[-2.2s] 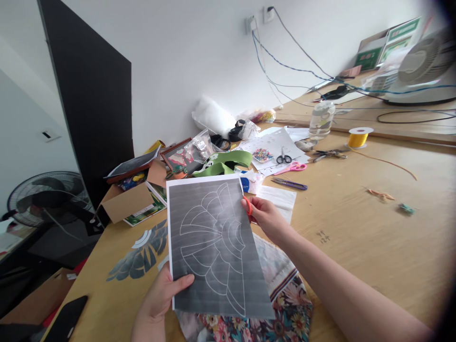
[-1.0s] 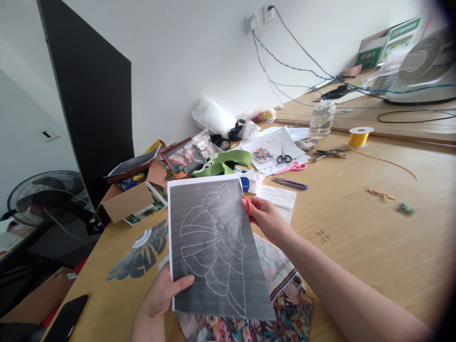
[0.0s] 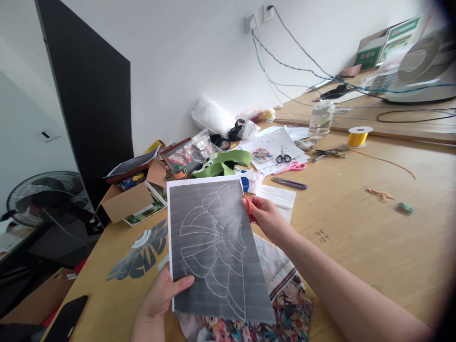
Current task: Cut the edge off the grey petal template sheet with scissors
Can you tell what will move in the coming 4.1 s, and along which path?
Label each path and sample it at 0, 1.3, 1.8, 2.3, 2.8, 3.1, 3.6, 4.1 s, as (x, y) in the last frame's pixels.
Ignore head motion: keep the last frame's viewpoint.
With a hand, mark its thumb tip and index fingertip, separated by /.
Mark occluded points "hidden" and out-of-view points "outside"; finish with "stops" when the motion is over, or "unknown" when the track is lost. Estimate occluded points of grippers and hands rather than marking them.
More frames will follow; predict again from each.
grey petal template sheet: (214, 246) (214, 247) (214, 247) (209, 244) (213, 255) (230, 279) (231, 303) (220, 257)
red-handled scissors: (249, 204) (249, 203) (249, 203) (246, 203) (270, 187) (273, 187) (263, 216) (261, 197)
left hand: (193, 276)/(192, 256) (190, 276)/(190, 255) (190, 276)/(190, 255) (185, 273)/(187, 256) (179, 287)/(185, 260) (184, 304)/(195, 280) (186, 315)/(197, 300) (140, 265)/(165, 248)
right hand: (241, 199)/(249, 211) (242, 198)/(250, 210) (242, 198)/(250, 210) (243, 198)/(244, 209) (269, 186)/(269, 188) (266, 193)/(270, 187) (258, 232)/(258, 216) (253, 205)/(260, 200)

